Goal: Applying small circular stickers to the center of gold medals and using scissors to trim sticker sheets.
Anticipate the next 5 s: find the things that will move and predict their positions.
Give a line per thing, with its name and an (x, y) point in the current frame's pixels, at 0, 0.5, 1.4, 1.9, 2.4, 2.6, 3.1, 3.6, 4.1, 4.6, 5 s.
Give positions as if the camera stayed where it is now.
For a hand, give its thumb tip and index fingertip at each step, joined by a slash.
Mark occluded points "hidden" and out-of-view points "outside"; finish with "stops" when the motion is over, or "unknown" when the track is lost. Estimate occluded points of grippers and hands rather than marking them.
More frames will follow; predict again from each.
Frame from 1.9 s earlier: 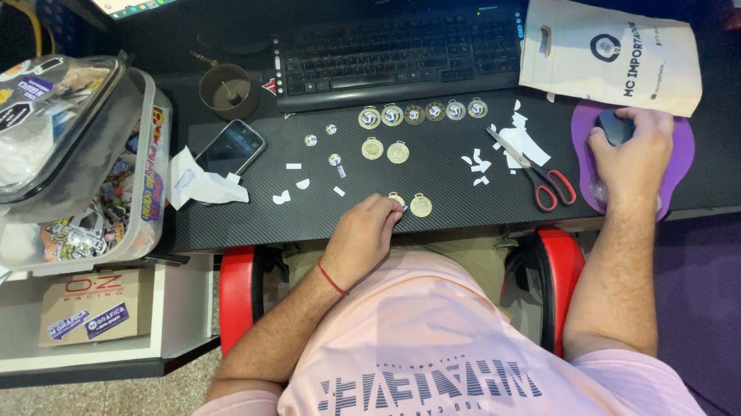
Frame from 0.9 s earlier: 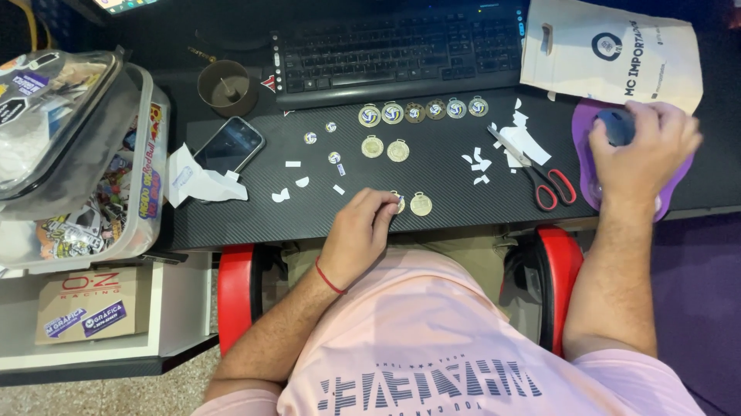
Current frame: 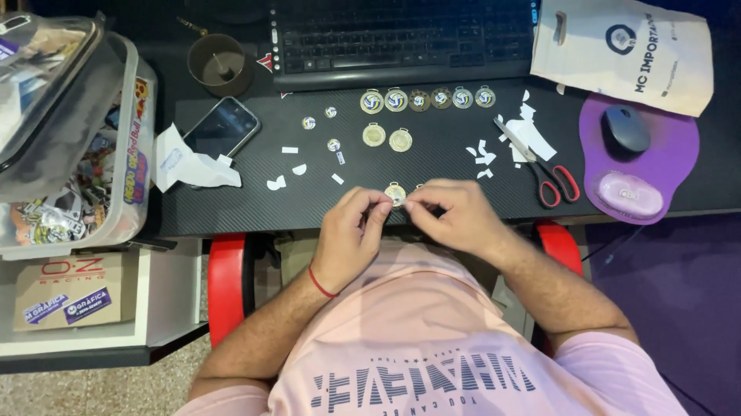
pale gold medal with volleyball sticker: (425, 198) (425, 198) (425, 198) (425, 198) (425, 198) (424, 195) (438, 198) (427, 208) (404, 179) stops
small rectangular purple sticker: (398, 203) (415, 224) (420, 218) (422, 214) (452, 186) (458, 179) (470, 180) (426, 187) (424, 162) (406, 184) (404, 184)
left hand: (388, 203)/(389, 205) (409, 211)/(400, 204) (429, 233)/(420, 225) (421, 225)/(417, 225) (409, 200)/(409, 191) (421, 206)/(419, 183) (431, 224)/(430, 219) (420, 208)/(422, 207) (400, 189)/(398, 179) (404, 191)/(404, 180) (403, 193)/(404, 182)
right hand: (408, 203)/(404, 209) (459, 184)/(455, 181) (422, 219)/(417, 210) (431, 220)/(422, 209) (464, 189)/(462, 186) (471, 183)/(468, 179) (477, 181)/(480, 179) (432, 207)/(433, 187) (428, 174)/(431, 159) (413, 185)/(413, 181) (413, 185)/(414, 181)

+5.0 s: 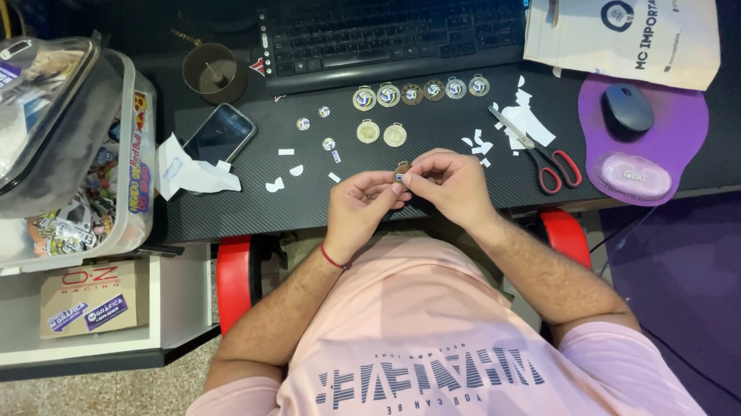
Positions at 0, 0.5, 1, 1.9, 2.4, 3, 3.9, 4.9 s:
left hand: (399, 186)/(400, 176) (398, 187)/(400, 177) (399, 188)/(400, 177) (397, 185)/(399, 177) (392, 180)/(394, 177) (393, 179)/(396, 176) (393, 181)/(397, 178) (384, 175)/(394, 170)

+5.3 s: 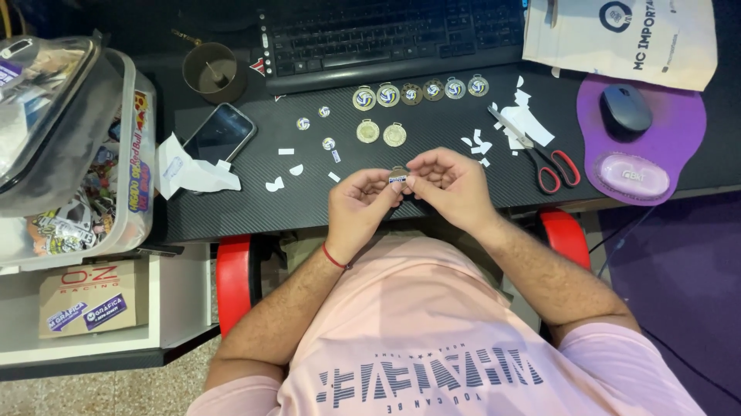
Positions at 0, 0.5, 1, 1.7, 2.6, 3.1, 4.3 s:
pale gold medal with volleyball sticker: (398, 177) (397, 179) (398, 179) (402, 181) (403, 183) (402, 186) (469, 85)
right hand: (407, 181)/(408, 166) (408, 178)/(403, 168) (408, 180)/(402, 167) (407, 184)/(407, 165) (408, 184)/(403, 169) (411, 191)/(401, 170) (470, 81)/(475, 73)

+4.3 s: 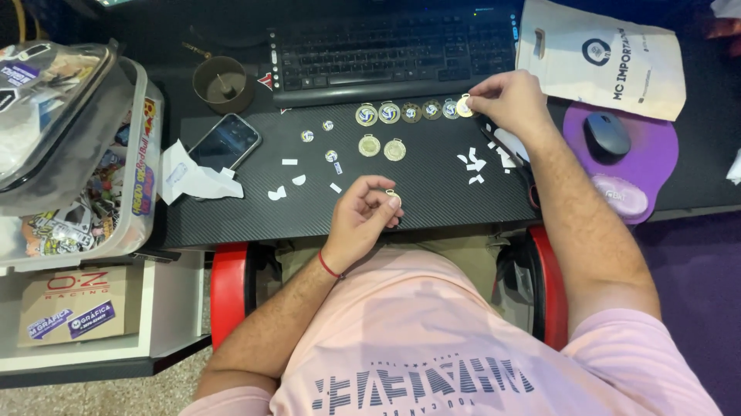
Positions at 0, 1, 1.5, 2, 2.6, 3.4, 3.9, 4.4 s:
round volleyball sticker: (307, 136) (307, 136) (306, 136) (305, 136) (330, 158) (375, 199) (398, 195) (398, 191)
left hand: (396, 200)/(393, 188) (388, 235)/(374, 238) (314, 154)/(323, 146) (305, 143)/(303, 132) (298, 133)/(298, 130) (372, 206)/(376, 205) (369, 197)/(373, 195) (384, 205)/(386, 199)
right hand: (465, 103)/(470, 96) (456, 113)/(459, 111) (423, 196)/(417, 189) (426, 200)/(419, 192) (425, 202)/(419, 193) (407, 205)/(399, 185) (404, 195)/(399, 180) (406, 196)/(401, 184)

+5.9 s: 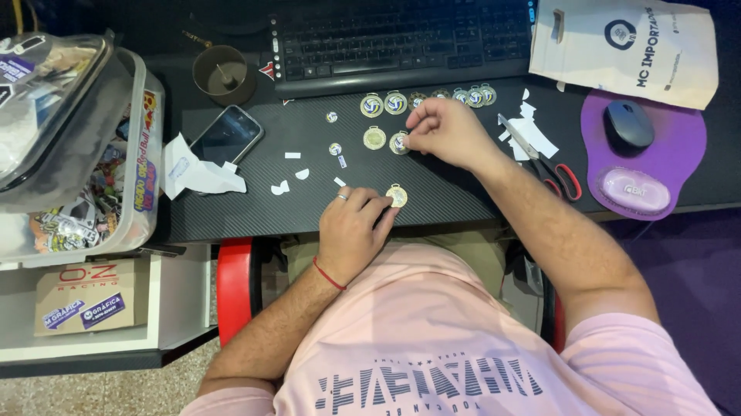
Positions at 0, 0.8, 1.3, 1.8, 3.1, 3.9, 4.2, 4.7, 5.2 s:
red and black scissors: (543, 165) (543, 165) (543, 165) (543, 165) (543, 165) (539, 166) (544, 157) (488, 227) (485, 227)
round volleyball sticker: (401, 142) (398, 171) (395, 191) (396, 192) (398, 196) (397, 198) (396, 197) (434, 186) (447, 188)
left hand: (394, 208)/(390, 203) (395, 199)/(400, 194) (396, 204)/(401, 194) (394, 214)/(399, 198) (397, 201)/(397, 199) (393, 201)/(392, 198) (393, 202)/(395, 201) (429, 191)/(430, 187) (444, 193)/(445, 191)
right hand: (411, 144)/(409, 129) (404, 205)/(397, 181) (404, 199)/(397, 193) (402, 203)/(395, 195) (403, 208)/(401, 194) (547, 193)/(555, 181) (557, 189)/(560, 164) (485, 260)/(481, 221) (485, 253)/(482, 227)

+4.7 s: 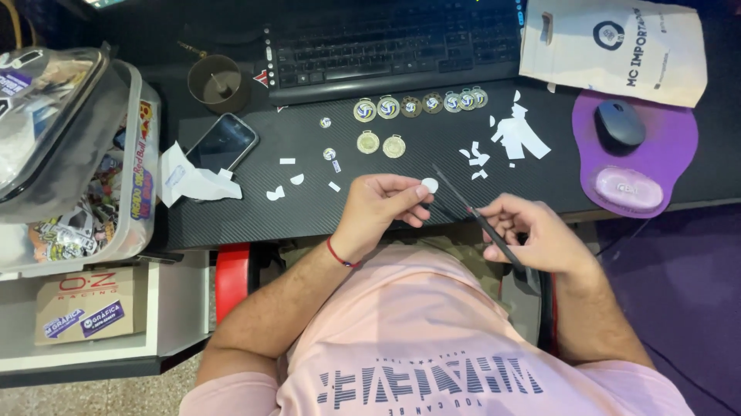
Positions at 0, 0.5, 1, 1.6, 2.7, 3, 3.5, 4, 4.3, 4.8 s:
red and black scissors: (484, 224) (482, 224) (495, 196) (527, 160) hidden hidden hidden hidden hidden hidden
round volleyball sticker: (430, 185) (443, 187) (441, 194) (435, 213) (463, 139) (474, 119) (488, 121) (504, 123) (502, 124) (502, 118)
bronze medal with volleyball sticker: (432, 104) (432, 104) (432, 104) (432, 104) (432, 104) (435, 99) (456, 127) (477, 153) (477, 152) (477, 147)
left hand: (425, 190)/(426, 186) (440, 192)/(441, 190) (438, 196)/(438, 190) (428, 220)/(434, 215) (412, 144)/(406, 133) (434, 111)/(426, 94) (448, 132)/(447, 121) (415, 114)/(406, 104) (410, 117)/(401, 106) (423, 112)/(412, 100)
right hand: (482, 258)/(478, 220) (482, 251)/(479, 226) (501, 226)/(501, 195) (549, 177)/(543, 166) (467, 141)/(470, 130) (477, 126)/(482, 113) (469, 131)/(481, 93) (493, 161)/(513, 119) (492, 161)/(512, 120) (491, 153)/(510, 117)

